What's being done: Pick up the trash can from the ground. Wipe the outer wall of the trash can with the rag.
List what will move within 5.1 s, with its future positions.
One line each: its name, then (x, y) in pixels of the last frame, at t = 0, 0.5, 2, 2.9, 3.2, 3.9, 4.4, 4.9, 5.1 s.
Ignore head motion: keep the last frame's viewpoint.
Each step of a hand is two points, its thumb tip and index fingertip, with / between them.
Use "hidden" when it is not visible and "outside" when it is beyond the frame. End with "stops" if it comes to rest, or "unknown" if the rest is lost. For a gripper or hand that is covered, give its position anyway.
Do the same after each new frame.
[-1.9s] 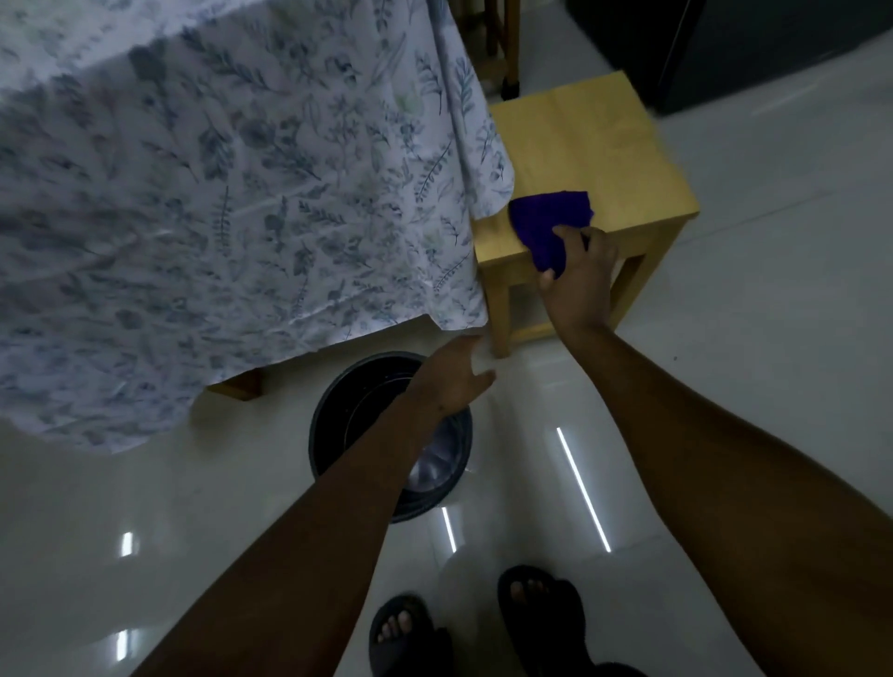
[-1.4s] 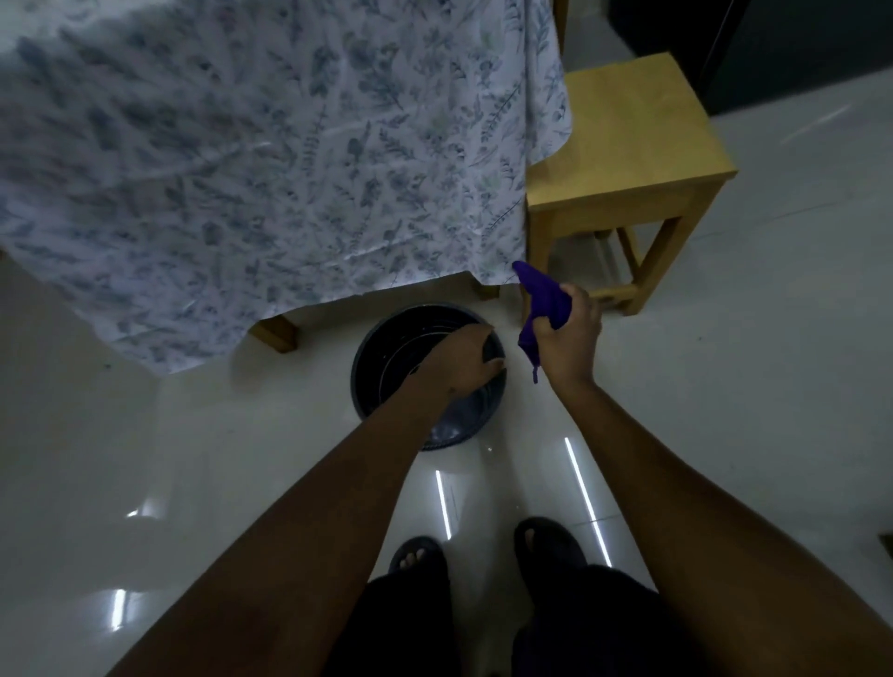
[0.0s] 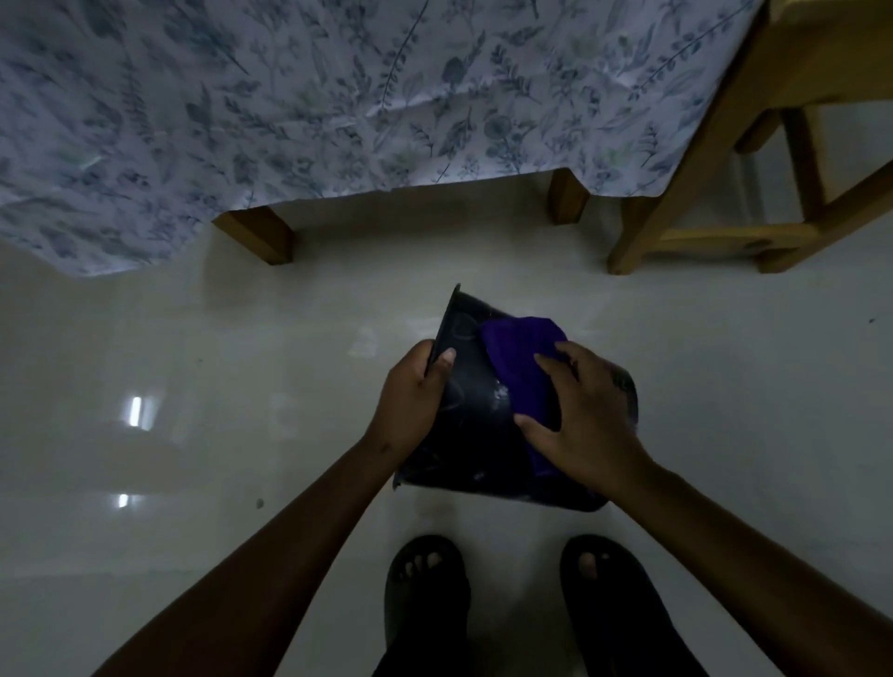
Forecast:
purple rag: (530, 374) (543, 426) (538, 409) (548, 385) (579, 406) (568, 396) (567, 401) (570, 406) (553, 408)
black plastic trash can: (509, 409) (512, 406) (512, 422) (517, 403) (526, 399) (519, 401) stops
left hand: (448, 347)/(455, 360) (442, 345)/(448, 360) (465, 324)/(461, 347) (478, 321)/(481, 321) (473, 319)/(476, 320) (467, 309)/(467, 321) (466, 308)/(465, 323) (464, 308)/(463, 326) (476, 302)/(476, 317)
right hand: (516, 410)/(537, 348) (507, 436)/(501, 387) (511, 355)/(512, 324) (526, 336)/(523, 304) (534, 406)/(533, 361) (552, 331)/(556, 305) (553, 353)/(554, 321) (552, 357)/(554, 327) (511, 394)/(510, 347)

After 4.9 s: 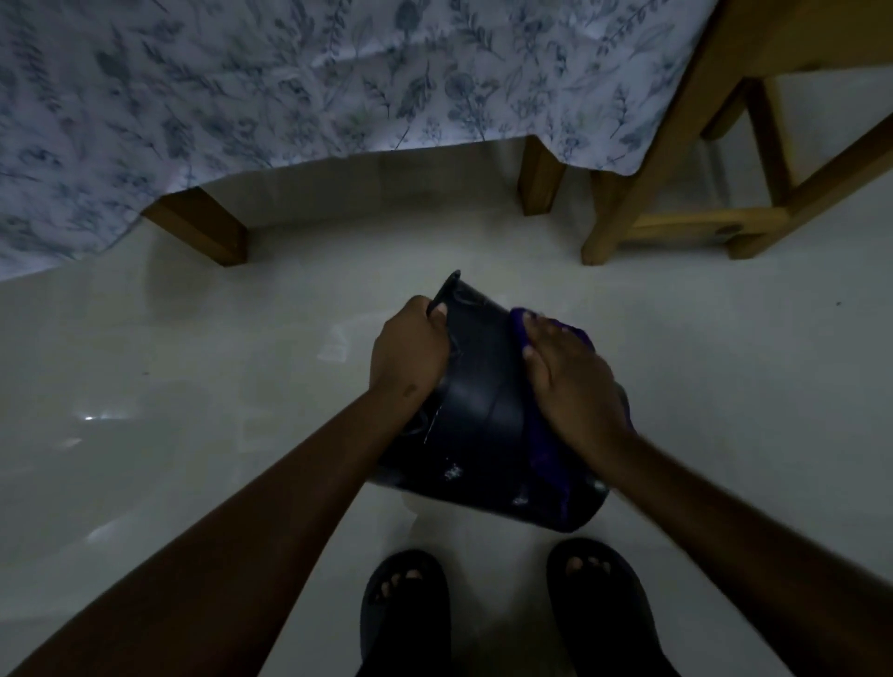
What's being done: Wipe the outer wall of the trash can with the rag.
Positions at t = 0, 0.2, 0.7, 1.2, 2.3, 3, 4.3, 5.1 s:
purple rag: (553, 402) (536, 404) (554, 400) (546, 395) (553, 392) (559, 396) (550, 417) (558, 381)
black plastic trash can: (500, 410) (497, 406) (523, 382) (513, 400) (506, 408) (518, 402) (508, 412) (511, 395)
left hand: (435, 301)/(434, 320) (447, 293)/(449, 309) (453, 310)/(445, 333) (443, 310)/(440, 341) (448, 303)/(443, 333) (446, 311)/(448, 337) (446, 297)/(447, 322) (448, 289)/(446, 311)
right hand: (532, 350)/(532, 318) (489, 392)/(487, 340) (505, 395)/(505, 342) (500, 358)/(495, 316) (519, 355)/(522, 317) (508, 376)/(509, 330) (505, 391)/(507, 344) (535, 336)/(539, 305)

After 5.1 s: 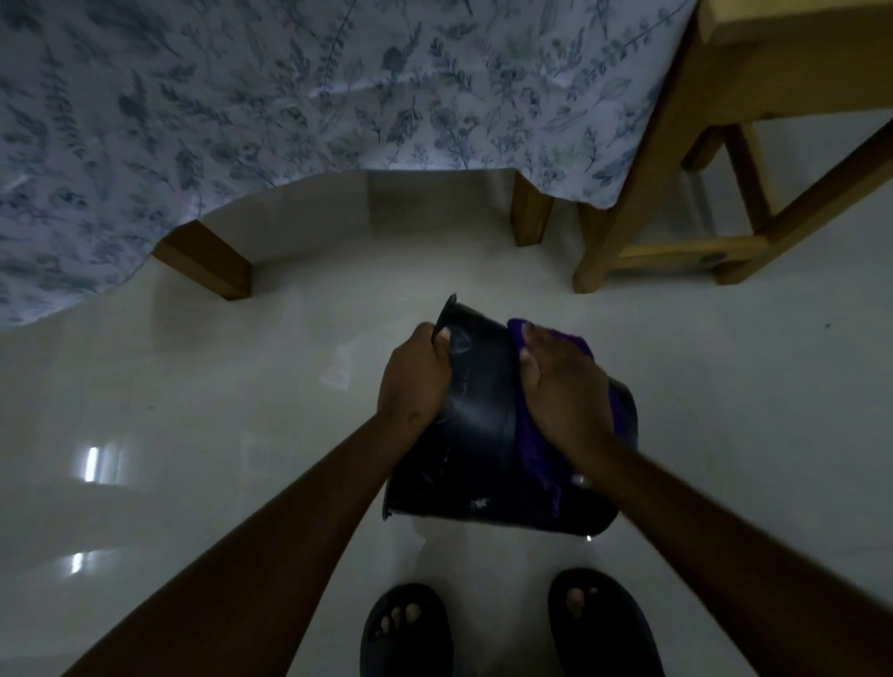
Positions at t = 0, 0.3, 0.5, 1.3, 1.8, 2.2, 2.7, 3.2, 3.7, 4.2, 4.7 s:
purple rag: (550, 412) (538, 414) (549, 414) (567, 398) (551, 401) (546, 425) (541, 422) (564, 398) (573, 398) (568, 392) (567, 389)
black plastic trash can: (505, 426) (504, 431) (503, 439) (514, 410) (525, 400) (527, 403) (526, 410) (512, 415) (510, 410) (509, 412) (523, 384)
left hand: (442, 325)/(441, 345) (437, 334)/(440, 353) (440, 339)/(441, 359) (468, 337)/(465, 338) (463, 325)/(461, 348) (463, 320)/(463, 343) (464, 322)/(465, 344) (453, 338)/(450, 356) (458, 317)/(455, 335) (460, 314)/(457, 333) (450, 333)/(454, 342)
right hand: (526, 369)/(530, 338) (500, 370)/(502, 339) (531, 354)/(532, 337) (521, 375)/(526, 334) (510, 379)/(520, 334) (500, 420)/(510, 369) (490, 429)/(497, 377) (524, 387)/(528, 345) (536, 376)/(539, 339) (533, 373)/(538, 336) (527, 393)/(529, 347)

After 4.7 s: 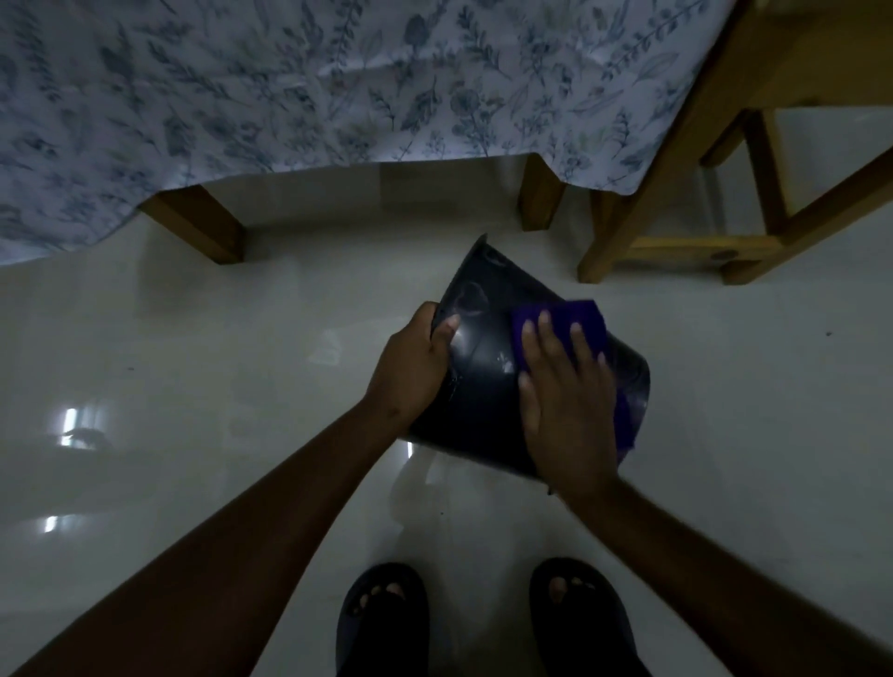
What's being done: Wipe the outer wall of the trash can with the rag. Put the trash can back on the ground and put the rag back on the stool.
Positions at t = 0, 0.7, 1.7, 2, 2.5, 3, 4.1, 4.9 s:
purple rag: (569, 377) (534, 388) (543, 401) (555, 359) (543, 367) (554, 352) (571, 381) outside
black plastic trash can: (525, 368) (521, 372) (532, 368) (523, 377) (524, 391) (532, 366) (449, 333) (494, 260)
left hand: (452, 310)/(455, 320) (461, 299)/(463, 312) (450, 313)/(454, 328) (443, 330)/(445, 342) (428, 381)/(430, 384) (451, 326)/(451, 336) (493, 451)/(484, 446) (775, 77)/(745, 26)
right hand: (528, 378)/(533, 331) (496, 377)/(503, 332) (483, 410)/(514, 355) (538, 304)/(551, 275) (520, 320)/(529, 286) (526, 304)/(536, 268) (574, 364)/(590, 314) outside

